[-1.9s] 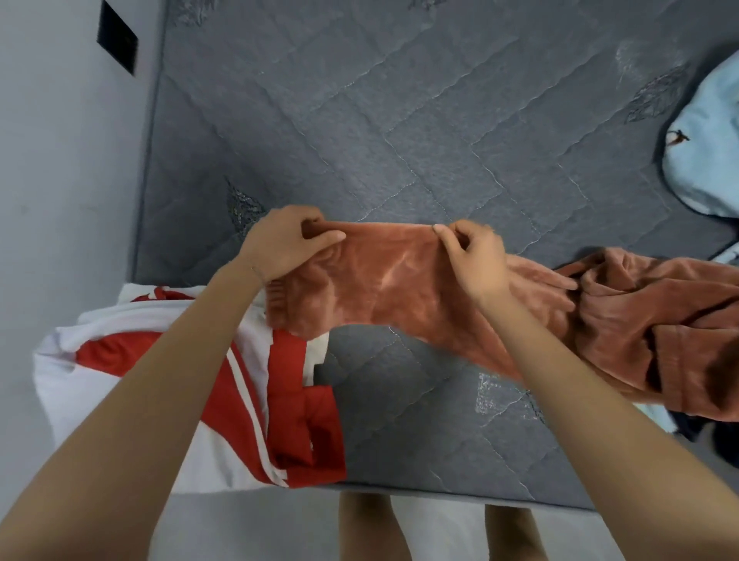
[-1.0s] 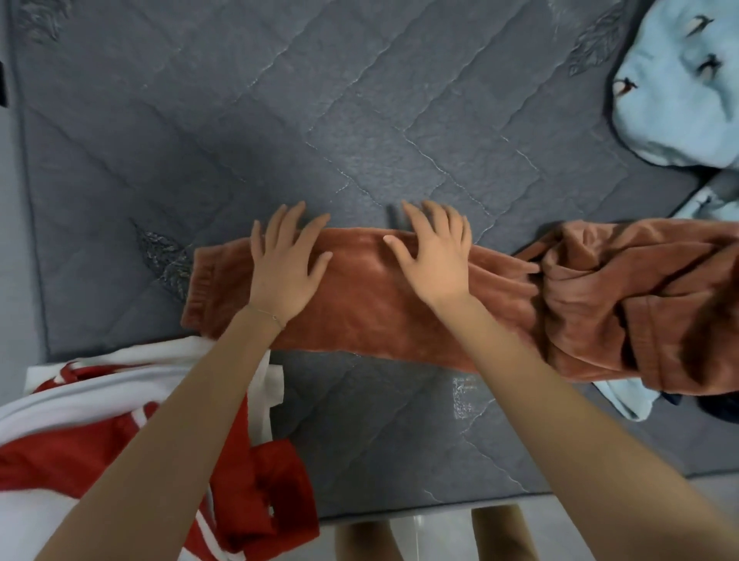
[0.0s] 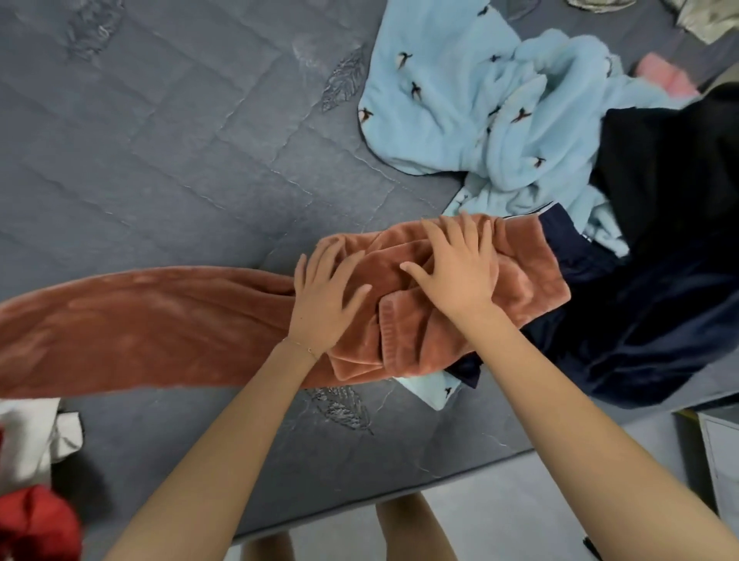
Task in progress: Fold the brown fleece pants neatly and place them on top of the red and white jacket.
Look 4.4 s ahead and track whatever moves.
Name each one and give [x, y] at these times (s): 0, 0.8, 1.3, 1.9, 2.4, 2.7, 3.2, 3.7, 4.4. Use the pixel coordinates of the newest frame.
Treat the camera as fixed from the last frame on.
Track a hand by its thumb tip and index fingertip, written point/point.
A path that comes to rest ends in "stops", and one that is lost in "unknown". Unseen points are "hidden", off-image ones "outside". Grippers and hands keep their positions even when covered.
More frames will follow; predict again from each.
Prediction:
brown fleece pants: [294, 324] [310, 324] [317, 325] [266, 322] [281, 316] [263, 310] [244, 300] [260, 304] [255, 300]
left hand: [367, 284]/[359, 255] [376, 284]/[374, 298] [160, 298]/[167, 302] outside/[7, 315] [26, 312]/[17, 309] outside [30, 284]/[37, 264] [83, 339]/[84, 339] [107, 343]/[109, 308]
right hand: [404, 263]/[427, 225] [381, 256]/[387, 262] [203, 312]/[239, 316] [100, 313]/[135, 311] [168, 289]/[190, 266] [147, 258]/[174, 255] [136, 270]/[153, 240] [178, 339]/[190, 320] [185, 328]/[203, 296]

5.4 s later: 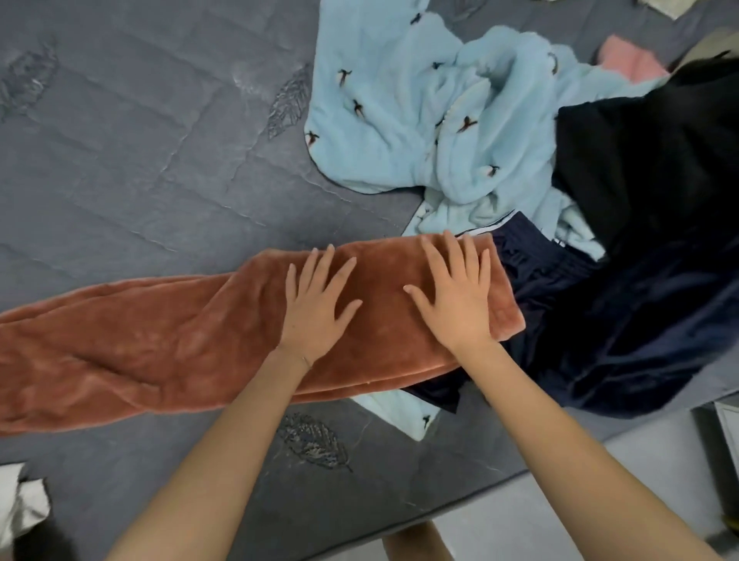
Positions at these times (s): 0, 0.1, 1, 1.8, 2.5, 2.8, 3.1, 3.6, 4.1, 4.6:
brown fleece pants: [248, 335] [248, 335] [266, 335] [165, 350] [50, 374] [52, 377] [55, 374] [72, 363] [195, 335] [106, 364]
left hand: [356, 298]/[350, 262] [386, 306]/[380, 267] [407, 277]/[417, 272] [104, 341]/[88, 319] outside outside [100, 387]/[83, 340] [130, 378]/[117, 344] [246, 349]/[238, 318] [58, 345]/[90, 335]
right hand: [409, 283]/[427, 241] [437, 271]/[458, 234] [438, 260]/[465, 283] [195, 350]/[212, 294] [43, 394]/[43, 328] [57, 391]/[57, 333] [117, 362]/[131, 311] [173, 342]/[204, 325] [278, 304]/[293, 302] [61, 355]/[94, 336]

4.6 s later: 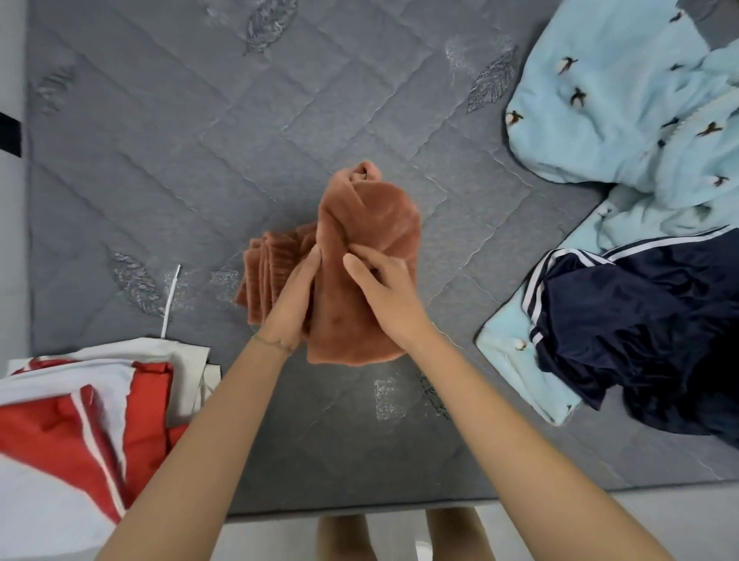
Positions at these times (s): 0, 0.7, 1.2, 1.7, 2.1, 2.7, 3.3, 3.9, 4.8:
brown fleece pants: [346, 275] [286, 272] [296, 268] [302, 275] [302, 319] [291, 317] [151, 391] outside [60, 436]
left hand: [324, 248]/[349, 246] [237, 284]/[198, 258] [281, 280]/[247, 240] [260, 266]/[243, 273] [291, 258]/[276, 241] [261, 327]/[248, 307] outside/[29, 393] outside outside
right hand: [339, 255]/[340, 249] [291, 279]/[318, 226] [292, 272]/[309, 231] [315, 236]/[336, 228] [325, 337]/[347, 348] [300, 317]/[333, 302] [143, 407]/[198, 360] outside [10, 482]/[97, 457]

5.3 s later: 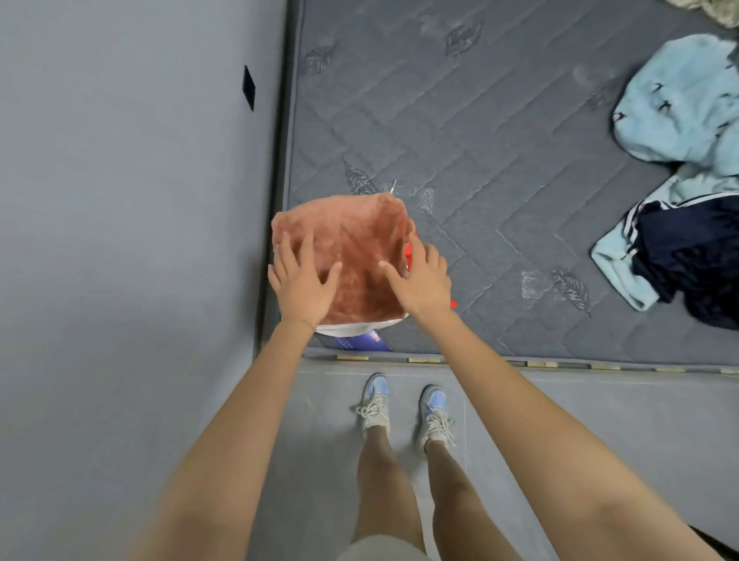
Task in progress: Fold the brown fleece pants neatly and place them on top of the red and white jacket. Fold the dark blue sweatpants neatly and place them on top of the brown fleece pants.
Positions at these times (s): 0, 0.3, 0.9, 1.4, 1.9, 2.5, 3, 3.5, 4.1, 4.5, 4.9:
dark blue sweatpants with white stripes: [681, 245] [681, 245] [681, 245] [681, 245] [681, 245] [681, 245] [681, 245] [719, 240] [738, 206] [718, 181] outside
left hand: [338, 263]/[307, 230] [381, 266]/[364, 224] [641, 287]/[636, 236] outside outside outside outside/[730, 191] outside outside outside outside
right hand: [382, 260]/[413, 234] [439, 271]/[465, 229] [720, 314]/outside outside outside outside outside outside outside outside outside

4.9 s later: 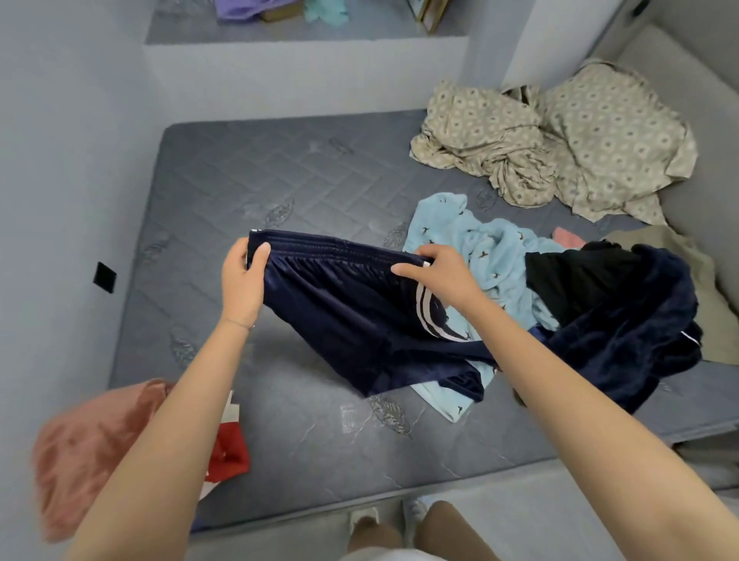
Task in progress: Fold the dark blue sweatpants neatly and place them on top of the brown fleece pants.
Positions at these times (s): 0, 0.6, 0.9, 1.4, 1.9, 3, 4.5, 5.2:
dark blue sweatpants with white stripes: [369, 324] [356, 296] [338, 285] [340, 282] [331, 314] [346, 307] [416, 354] [424, 348]
left hand: [268, 248]/[273, 247] [176, 145]/[183, 188] [120, 109]/[118, 114] [141, 117]/[158, 111] [292, 192]/[285, 206] [312, 275]/[318, 272] [431, 321]/[418, 326] [439, 312]/[433, 299]
right hand: [393, 266]/[419, 276] [377, 142]/[387, 137] [379, 75]/[381, 67] [401, 38]/[404, 70] [323, 183]/[339, 210] [338, 215]/[322, 216] [495, 309]/[503, 317] [497, 315]/[516, 299]

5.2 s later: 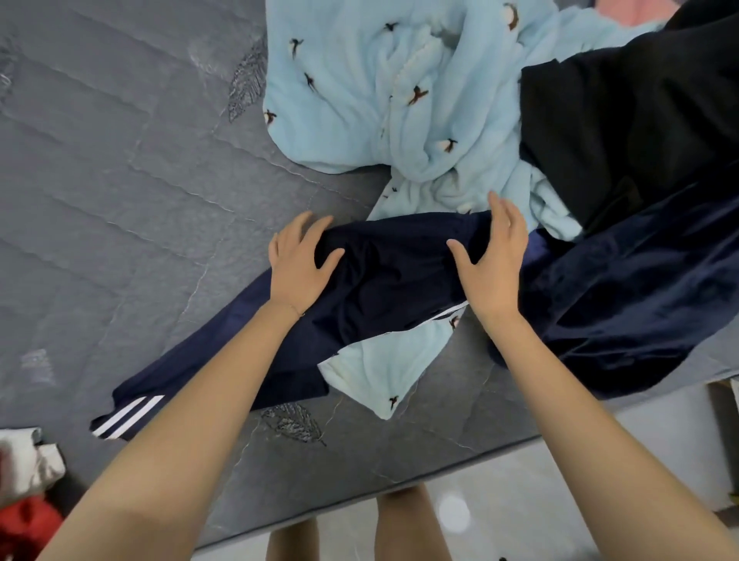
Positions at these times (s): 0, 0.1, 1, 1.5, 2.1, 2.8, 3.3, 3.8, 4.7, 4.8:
dark blue sweatpants with white stripes: [329, 310] [329, 310] [329, 310] [297, 320] [248, 328] [281, 321] [332, 305] [342, 316] [342, 313] [337, 312]
left hand: [339, 246]/[328, 217] [325, 260]/[316, 228] [168, 369]/[150, 337] [120, 393]/[119, 402] [51, 383]/[45, 358] [120, 353]/[120, 349] [315, 292]/[333, 302] [280, 307]/[285, 298] [153, 340]/[164, 340] [143, 337]/[151, 341]
right hand: [452, 238]/[494, 197] [425, 249]/[452, 204] [230, 352]/[227, 303] [172, 378]/[175, 351] [97, 318]/[105, 316] [133, 352]/[140, 300] [345, 270]/[348, 271] [350, 307]/[359, 290] [255, 340]/[268, 300] [254, 336]/[266, 300]

